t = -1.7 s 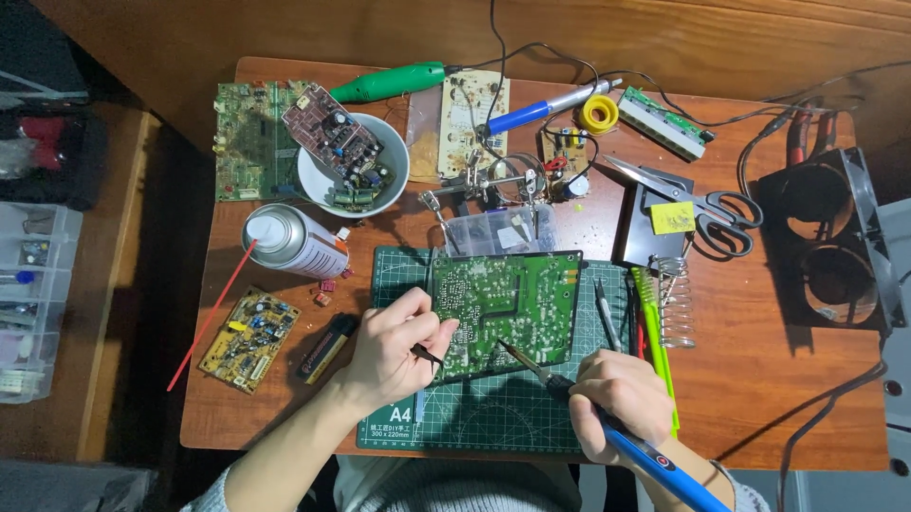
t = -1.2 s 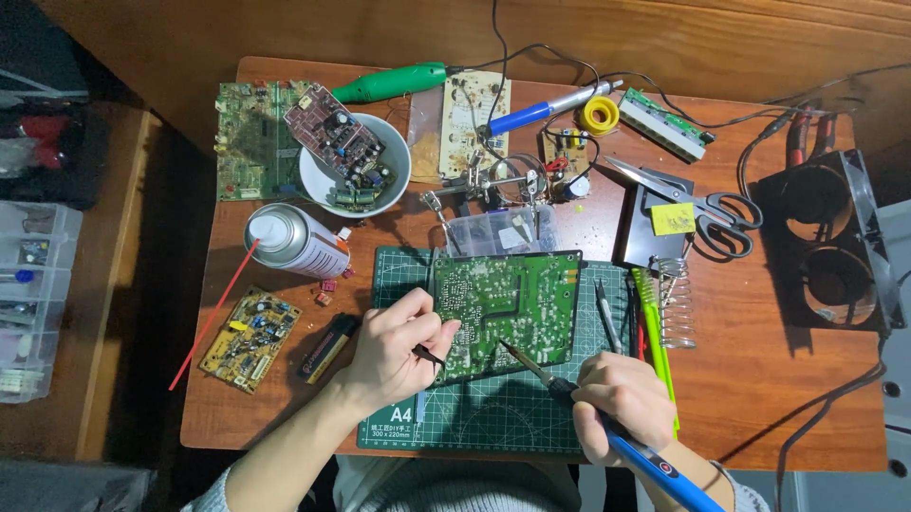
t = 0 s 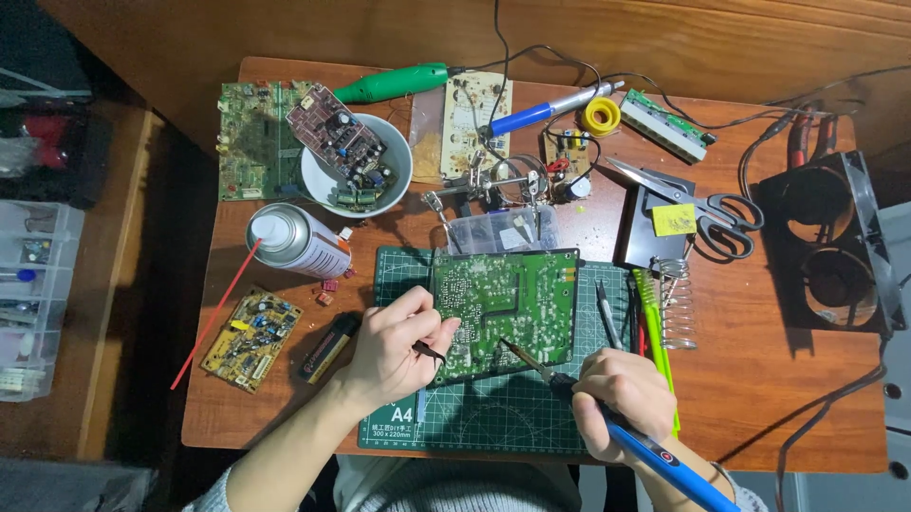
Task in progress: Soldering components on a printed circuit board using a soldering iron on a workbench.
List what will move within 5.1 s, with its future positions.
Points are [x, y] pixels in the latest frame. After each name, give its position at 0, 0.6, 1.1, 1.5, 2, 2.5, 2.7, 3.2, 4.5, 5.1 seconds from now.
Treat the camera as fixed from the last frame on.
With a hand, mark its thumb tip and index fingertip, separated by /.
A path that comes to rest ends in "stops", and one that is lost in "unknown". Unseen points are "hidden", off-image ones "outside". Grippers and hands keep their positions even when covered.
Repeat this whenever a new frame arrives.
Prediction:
blue soldering iron with black collar: [618, 428] [618, 429] [623, 429] [623, 429] [626, 428] [629, 426] [630, 427] [629, 427] [636, 429] [625, 434]
right hand: [577, 392]/[580, 403] [577, 392]/[579, 402] [582, 392]/[583, 402] [582, 389]/[585, 402] [583, 392]/[584, 402] [585, 390]/[587, 400] [585, 390]/[587, 400] [586, 389]/[587, 400] [597, 389]/[597, 399] [587, 393]/[585, 406]

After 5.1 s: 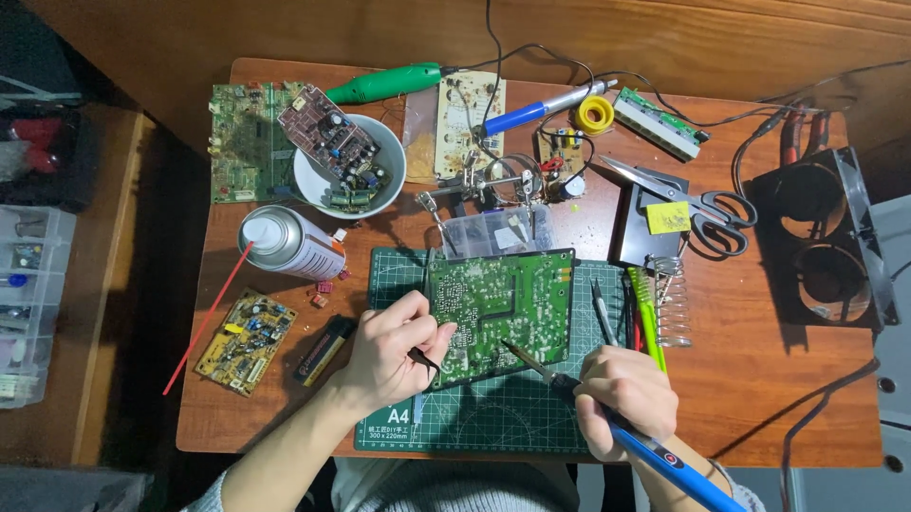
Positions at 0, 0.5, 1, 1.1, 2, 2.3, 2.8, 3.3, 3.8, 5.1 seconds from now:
black curved tweezers: [417, 356] [417, 356] [416, 354] [417, 353] [417, 344] [417, 344] [417, 338] stops
left hand: [454, 326]/[420, 352] [454, 327]/[418, 351] [455, 326]/[419, 352] [454, 326]/[418, 350] [449, 320]/[414, 345] [449, 320]/[414, 345] [447, 315]/[413, 338] [444, 314]/[414, 337] [446, 314]/[414, 337] [449, 311]/[420, 331]

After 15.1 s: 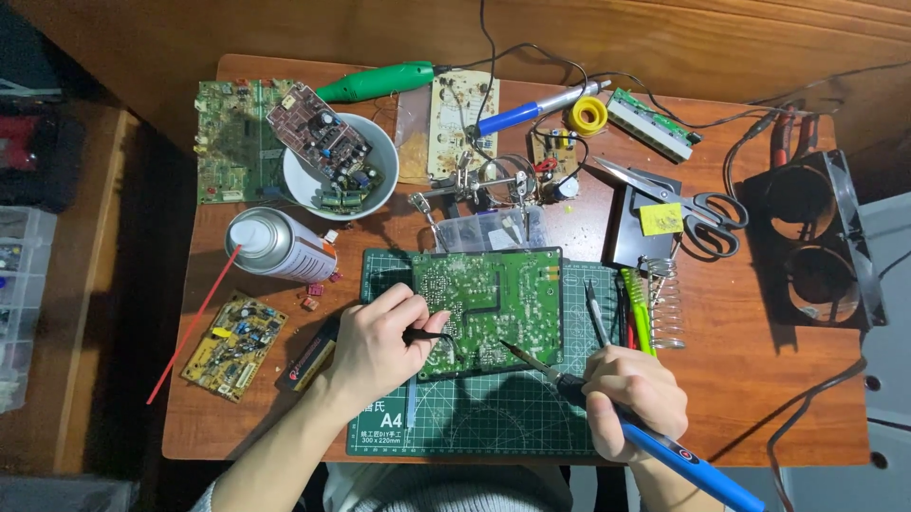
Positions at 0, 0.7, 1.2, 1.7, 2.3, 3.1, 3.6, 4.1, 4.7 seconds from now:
blue soldering iron with black collar: [631, 430] [633, 432] [621, 423] [616, 424] [638, 434] [654, 440] [671, 448] [657, 443] [609, 424]
black curved tweezers: [416, 334] [415, 336] [415, 339] [417, 348] [417, 348] [395, 338] [380, 310] [394, 336] [401, 353]
left hand: [444, 314]/[415, 330] [444, 313]/[418, 328] [447, 314]/[420, 327] [453, 320]/[423, 337] [454, 320]/[423, 335] [426, 308]/[415, 316] [416, 286]/[409, 287] [417, 306]/[427, 307] [428, 323]/[429, 313]
right hand: [592, 392]/[591, 402] [596, 393]/[592, 403] [579, 384]/[578, 396] [576, 385]/[576, 397] [641, 423]/[621, 416] [657, 430]/[635, 422] [671, 434]/[651, 423] [639, 414]/[617, 410] [574, 394]/[568, 394]

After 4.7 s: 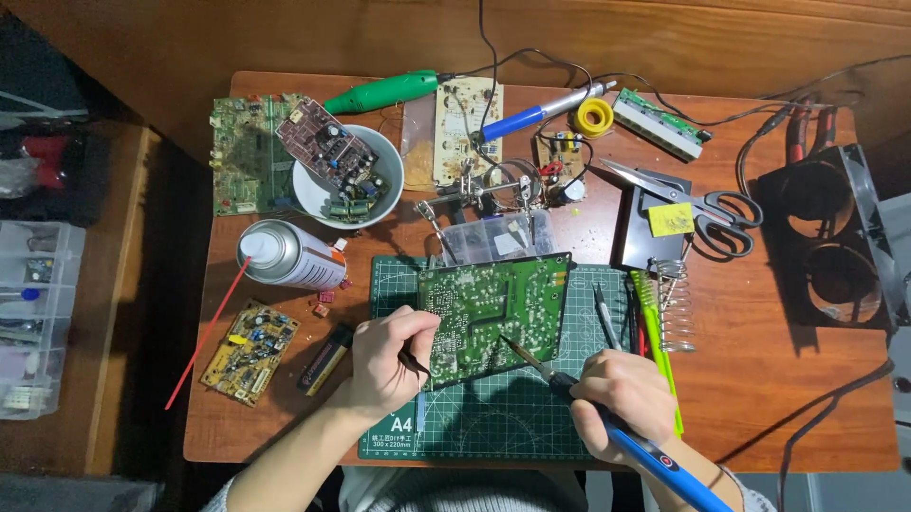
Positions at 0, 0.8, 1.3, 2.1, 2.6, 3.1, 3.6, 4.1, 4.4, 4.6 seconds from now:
black curved tweezers: [408, 360] [410, 362] [408, 349] [410, 343] [409, 343] [414, 340] [418, 336] stops
left hand: [434, 330]/[435, 319] [433, 331]/[438, 321] [431, 318]/[434, 310] [429, 314]/[431, 303] [430, 313]/[430, 302] [454, 321]/[432, 301] [451, 314]/[432, 299] stops

